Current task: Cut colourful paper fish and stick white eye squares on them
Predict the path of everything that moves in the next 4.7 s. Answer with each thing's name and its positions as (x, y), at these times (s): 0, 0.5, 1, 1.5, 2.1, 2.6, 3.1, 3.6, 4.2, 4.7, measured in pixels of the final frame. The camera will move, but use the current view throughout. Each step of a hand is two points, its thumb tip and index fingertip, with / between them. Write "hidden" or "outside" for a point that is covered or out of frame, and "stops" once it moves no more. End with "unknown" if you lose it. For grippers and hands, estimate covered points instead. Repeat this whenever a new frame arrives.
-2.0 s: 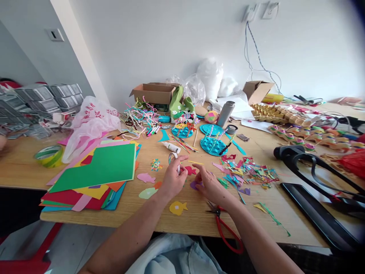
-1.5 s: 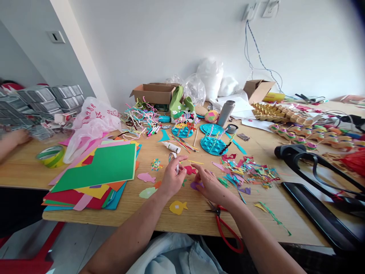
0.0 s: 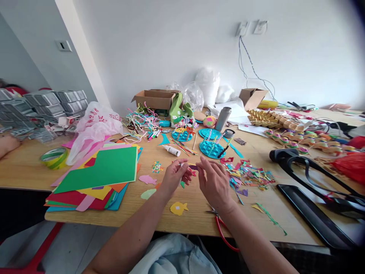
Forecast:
white tape roll: (179, 165) (175, 164) (177, 166) (178, 167) (179, 168) (179, 168) (178, 168) (179, 168) (177, 161) (187, 164)
purple paper fish: (193, 167) (187, 170) (188, 171) (188, 173) (188, 173) (188, 173) (187, 173) (188, 173) (194, 187) (197, 191)
left hand: (189, 163)/(189, 161) (187, 167)/(182, 158) (188, 169)/(184, 159) (188, 171)/(186, 160) (189, 171)/(186, 161) (189, 172)/(186, 161) (191, 172)/(186, 161) (190, 172)/(186, 161) (185, 163)/(180, 151) (195, 172)/(187, 152)
right hand: (201, 171)/(201, 156) (196, 174)/(195, 164) (192, 171)/(194, 175) (189, 173)/(191, 177) (189, 172)/(191, 177) (190, 173)/(191, 177) (190, 174)/(192, 177) (189, 172)/(190, 174) (197, 185)/(198, 189) (203, 169)/(201, 171)

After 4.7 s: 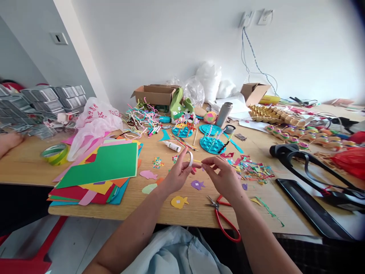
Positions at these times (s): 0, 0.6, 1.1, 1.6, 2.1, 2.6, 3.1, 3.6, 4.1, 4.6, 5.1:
red-handled scissors: (224, 215) (224, 215) (224, 215) (222, 212) (219, 194) (209, 191) (209, 191) (208, 191) (207, 190) (210, 186) (206, 195)
white tape roll: (188, 159) (190, 163) (189, 162) (185, 163) (186, 164) (185, 169) (185, 169) (184, 170) (184, 169) (184, 162) (183, 160)
left hand: (195, 167)/(187, 147) (197, 170)/(195, 158) (195, 167)/(190, 166) (193, 164)/(187, 163) (194, 167)/(190, 166) (194, 171)/(192, 169) (194, 172)/(192, 170) (195, 172)/(193, 170) (194, 171)/(192, 170) (193, 166)/(190, 161) (194, 176)/(192, 177)
right hand: (203, 164)/(201, 166) (200, 166)/(199, 170) (209, 169)/(206, 165) (227, 215)/(221, 207) (217, 195)/(217, 194) (200, 187)/(211, 194) (199, 187)/(209, 194) (199, 187)/(207, 195) (199, 186)/(208, 194) (207, 183)/(212, 186) (202, 194)/(206, 192)

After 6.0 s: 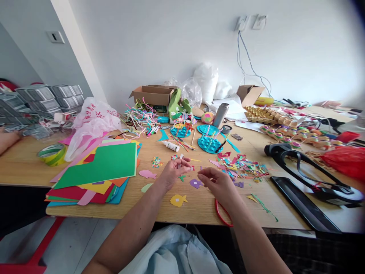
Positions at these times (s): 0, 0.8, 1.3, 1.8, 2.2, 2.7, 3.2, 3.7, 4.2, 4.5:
white tape roll: (180, 158) (169, 156) (158, 153) (158, 153) (159, 155) (164, 157) (166, 158) stops
dark green paper fish: (182, 177) (182, 177) (171, 173) (171, 174) (175, 164) (171, 161) stops
left hand: (191, 170)/(191, 169) (179, 160)/(175, 143) (167, 157)/(160, 140) (167, 158)/(163, 143) (170, 156)/(163, 143) (173, 161)/(166, 146) (174, 162)/(168, 147) stops
right hand: (199, 175)/(198, 177) (189, 162)/(189, 166) (180, 174)/(176, 162) (181, 172)/(177, 161) (183, 163)/(184, 153) (183, 156)/(185, 155) (178, 163)/(177, 167) stops

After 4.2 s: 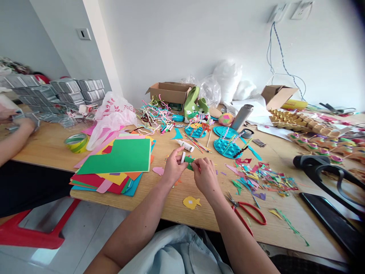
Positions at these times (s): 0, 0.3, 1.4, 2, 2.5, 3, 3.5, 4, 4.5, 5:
red-handled scissors: (244, 212) (244, 212) (244, 212) (244, 212) (244, 212) (244, 212) (244, 212) (241, 213) (221, 191) (214, 184)
white tape roll: (182, 158) (182, 158) (178, 156) (180, 154) (183, 153) (189, 158) (185, 159) (186, 156) (195, 165) (197, 167)
dark green paper fish: (189, 163) (190, 163) (187, 161) (194, 163) (194, 179) stops
left hand: (190, 164)/(185, 147) (191, 164)/(185, 147) (188, 160)/(180, 144) (188, 155)/(180, 144) (189, 158)/(185, 144) (196, 163)/(193, 159) (193, 158)/(187, 159) (192, 158)/(186, 154) (201, 167)/(198, 163) (203, 170)/(201, 165)
right hand: (193, 164)/(192, 169) (194, 164)/(192, 168) (191, 159)/(196, 163) (195, 165)/(196, 171) (195, 166)/(193, 163) (199, 161)/(196, 164) (215, 167)/(211, 158) (243, 213)/(243, 214) (213, 186)/(219, 187) (205, 181)/(213, 186)

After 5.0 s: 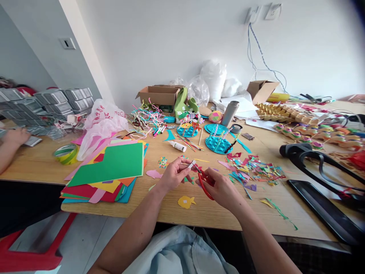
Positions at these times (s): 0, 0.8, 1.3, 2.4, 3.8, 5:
red-handled scissors: (204, 181) (204, 182) (207, 177) (231, 203) (233, 207) (233, 207)
white tape roll: (187, 166) (187, 166) (183, 162) (177, 155) (172, 160) (172, 159)
left hand: (193, 169)/(192, 164) (194, 169)/(193, 165) (188, 166)/(189, 160) (187, 166)/(185, 166) (184, 162)/(183, 154) (185, 162)/(183, 155)
right hand: (196, 179)/(205, 183) (197, 180)/(204, 184) (205, 176)/(208, 179) (228, 201)/(233, 203) (197, 163)/(199, 166) (192, 167)/(196, 169)

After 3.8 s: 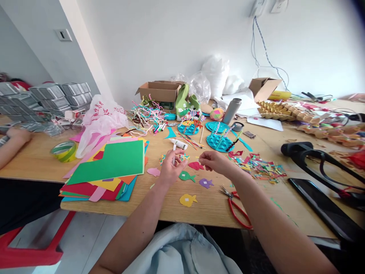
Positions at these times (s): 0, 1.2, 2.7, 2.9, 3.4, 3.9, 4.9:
white tape roll: (174, 158) (174, 157) (172, 154) (166, 144) (156, 144) (154, 142) (173, 148)
orange paper fish: hidden hidden (171, 178) (171, 178) (171, 178) (170, 177) (204, 168)
left hand: (187, 161)/(185, 152) (187, 161)/(186, 153) (184, 157)/(182, 149) (177, 150)/(178, 144) (166, 148)/(166, 142) (164, 146)/(164, 140) (175, 151)/(172, 139)
right hand: (199, 161)/(201, 164) (193, 165)/(198, 167) (194, 162)/(205, 168) (195, 161)/(203, 167) (179, 172)/(176, 173) (180, 175)/(177, 178) unknown

